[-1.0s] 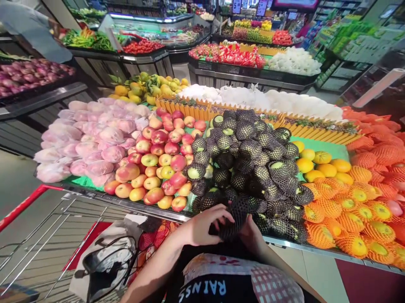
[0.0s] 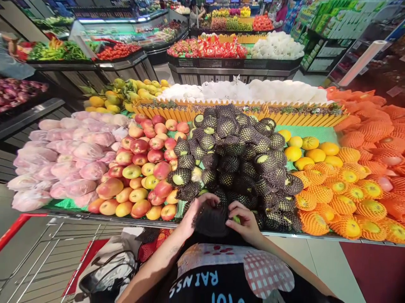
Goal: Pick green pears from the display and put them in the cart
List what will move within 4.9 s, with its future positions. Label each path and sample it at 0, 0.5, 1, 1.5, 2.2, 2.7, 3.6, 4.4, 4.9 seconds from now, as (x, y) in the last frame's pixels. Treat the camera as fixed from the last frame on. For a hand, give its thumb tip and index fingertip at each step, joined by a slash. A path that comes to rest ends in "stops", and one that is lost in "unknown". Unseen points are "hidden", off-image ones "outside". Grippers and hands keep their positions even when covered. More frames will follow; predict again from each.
green pear: hidden hidden hidden hidden (202, 176) (181, 175) (207, 194) (205, 185) (214, 197)
black foam net sleeve: (212, 219) (227, 231) (221, 234) (218, 221) (216, 219) (213, 218) (206, 232) (215, 221) (220, 221)
left hand: (202, 205)/(218, 207) (203, 173)/(205, 170) (206, 196)/(203, 194) (209, 197)/(207, 194) (204, 183)/(201, 171) (169, 172)/(182, 169) (198, 183)/(223, 191) (192, 178)/(214, 184) (207, 192)/(219, 190)
right hand: (226, 220)/(228, 219) (236, 213)/(236, 214) (222, 222)/(229, 220) (220, 216)/(216, 188) (221, 213)/(219, 192) (215, 208)/(216, 185) (211, 249)/(203, 221) (216, 215)/(223, 208) (216, 212)/(223, 203)

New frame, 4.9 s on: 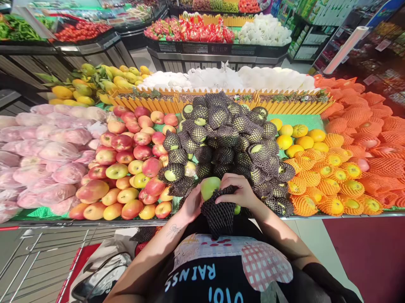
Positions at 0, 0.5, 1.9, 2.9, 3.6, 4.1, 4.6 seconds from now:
green pear: (211, 189) (218, 206) (219, 206) (221, 202) (217, 206) (201, 188) (160, 151)
black foam net sleeve: (220, 214) (225, 218) (220, 209) (221, 203) (217, 207) (203, 189) (160, 151)
left hand: (204, 185)/(215, 182) (214, 219)/(230, 198) (210, 185)/(222, 189) (217, 184)/(214, 197) (214, 223)/(218, 184) (203, 199)/(199, 173) (168, 156)/(151, 151)
right hand: (215, 204)/(221, 195) (215, 180)/(223, 189) (215, 193)/(225, 186) (216, 217)/(224, 187) (224, 222)/(229, 185) (212, 212)/(223, 179) (226, 197)/(228, 183)

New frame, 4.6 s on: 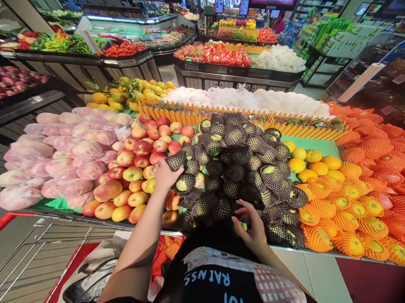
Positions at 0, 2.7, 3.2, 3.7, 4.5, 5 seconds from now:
black foam net sleeve: hidden hidden (203, 245) (228, 232) (235, 220) (244, 223)
left hand: (182, 166)/(167, 159) (155, 278)/(151, 266) (196, 224)/(198, 217) (215, 226)/(209, 218) (226, 222)/(222, 220) (241, 235)/(233, 234)
right hand: (235, 218)/(239, 203) (211, 254)/(205, 248) (212, 247)/(214, 237) (239, 238)/(243, 244) (252, 224)/(251, 224) (263, 222)/(258, 221)

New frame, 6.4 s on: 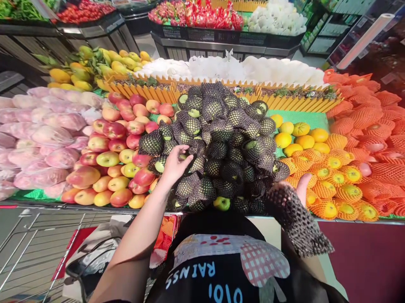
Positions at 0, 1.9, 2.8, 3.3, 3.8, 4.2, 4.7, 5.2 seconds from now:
green pear: hidden (196, 141) (197, 141) (200, 149) (177, 139) (172, 161) (215, 194) (218, 186)
black foam net sleeve: hidden (282, 218) (277, 207) (278, 212) (278, 219) (272, 222) (258, 223) (220, 217)
left hand: (193, 157)/(190, 148) (212, 148)/(209, 147) (207, 160)/(211, 144) (201, 157)/(206, 148) (179, 145)/(176, 128) (163, 160)/(175, 153) (220, 196)/(217, 183) (210, 182)/(213, 177)

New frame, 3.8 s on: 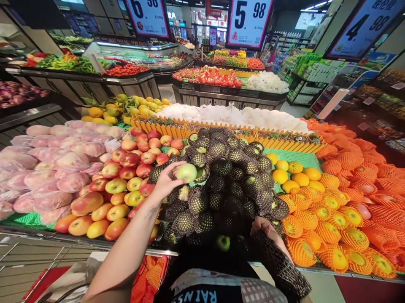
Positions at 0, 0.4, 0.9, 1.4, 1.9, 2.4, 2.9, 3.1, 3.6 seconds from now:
green pear: (186, 173) (180, 193) (217, 230) (220, 221) (224, 235) (227, 250) (223, 255) (218, 239) (226, 226)
black foam net sleeve: (280, 263) (274, 267) (259, 267) (221, 258) (232, 259) (238, 264) (227, 260) (219, 240) (228, 225)
left hand: (187, 179)/(187, 164) (174, 193)/(182, 186) (221, 233)/(219, 218) (212, 217)/(215, 211) (223, 258)/(225, 221) (230, 268)/(230, 237) (218, 256)/(221, 232) (209, 229)/(215, 228) (214, 220)/(211, 220)
right hand: (266, 230)/(261, 232) (252, 227)/(251, 235) (245, 245)/(247, 233) (220, 242)/(221, 227) (230, 233)/(235, 230) (236, 246)/(244, 243) (230, 230)/(234, 238) (233, 253)/(226, 246) (238, 235)/(233, 221)

